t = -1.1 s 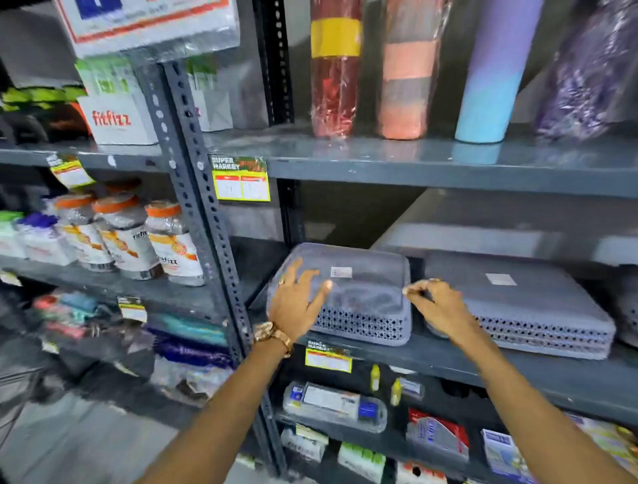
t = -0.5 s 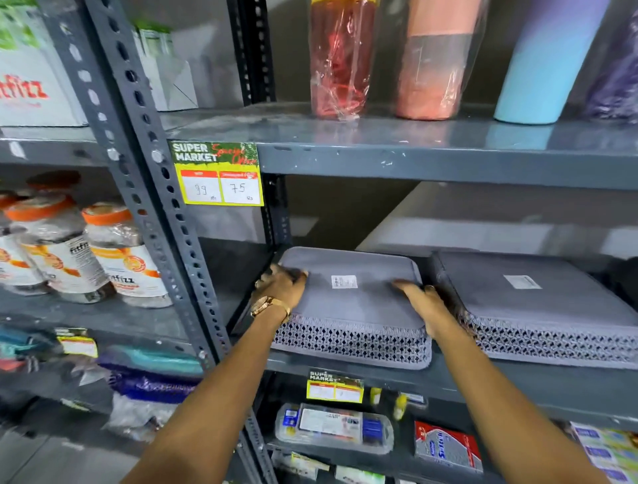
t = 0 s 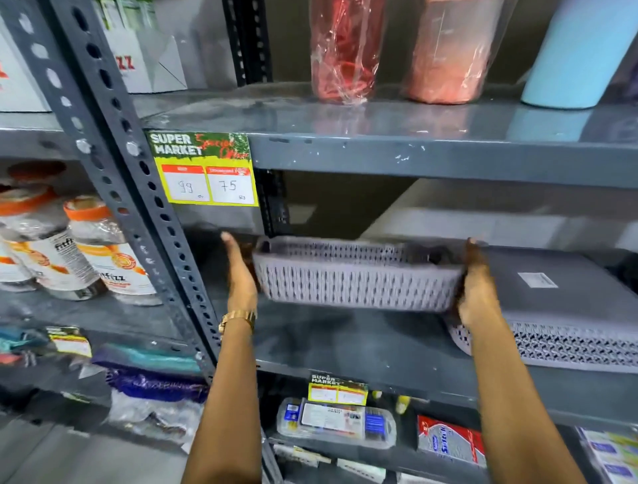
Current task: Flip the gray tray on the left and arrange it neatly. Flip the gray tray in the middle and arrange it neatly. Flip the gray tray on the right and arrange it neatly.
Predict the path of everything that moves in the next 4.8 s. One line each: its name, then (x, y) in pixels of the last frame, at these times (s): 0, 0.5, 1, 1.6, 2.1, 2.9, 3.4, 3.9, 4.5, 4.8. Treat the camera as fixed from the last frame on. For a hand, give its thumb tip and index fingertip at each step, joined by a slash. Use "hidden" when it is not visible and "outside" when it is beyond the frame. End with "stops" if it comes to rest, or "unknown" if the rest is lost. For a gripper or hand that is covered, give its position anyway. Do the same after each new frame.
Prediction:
gray perforated plastic tray: (357, 274) (347, 300) (336, 296) stops
gray perforated plastic tray: (553, 307) (553, 307) (553, 307) (572, 285) (592, 322) (586, 330) stops
left hand: (223, 233)/(246, 242) (267, 292)/(254, 284) (473, 272)/(475, 266) (501, 245)/(471, 251) (486, 302)/(498, 304) outside outside outside outside (630, 345)/(591, 316)
right hand: (467, 238)/(443, 253) (439, 322)/(430, 304) (611, 286)/(592, 280) outside outside outside outside outside outside outside

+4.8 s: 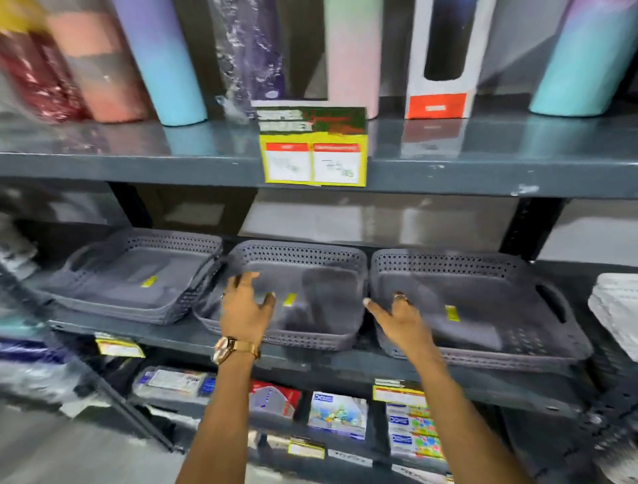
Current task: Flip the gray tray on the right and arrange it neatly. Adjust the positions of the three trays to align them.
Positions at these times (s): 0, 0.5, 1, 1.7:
gray perforated plastic tray: (287, 293) (282, 292) (288, 269) (276, 301)
left hand: (273, 298)/(258, 278) (210, 291)/(201, 278) (221, 268)/(223, 250) (204, 298)/(203, 269)
right hand: (366, 298)/(387, 309) (362, 308)/(376, 304) (359, 287)/(373, 268) (356, 317)/(372, 312)

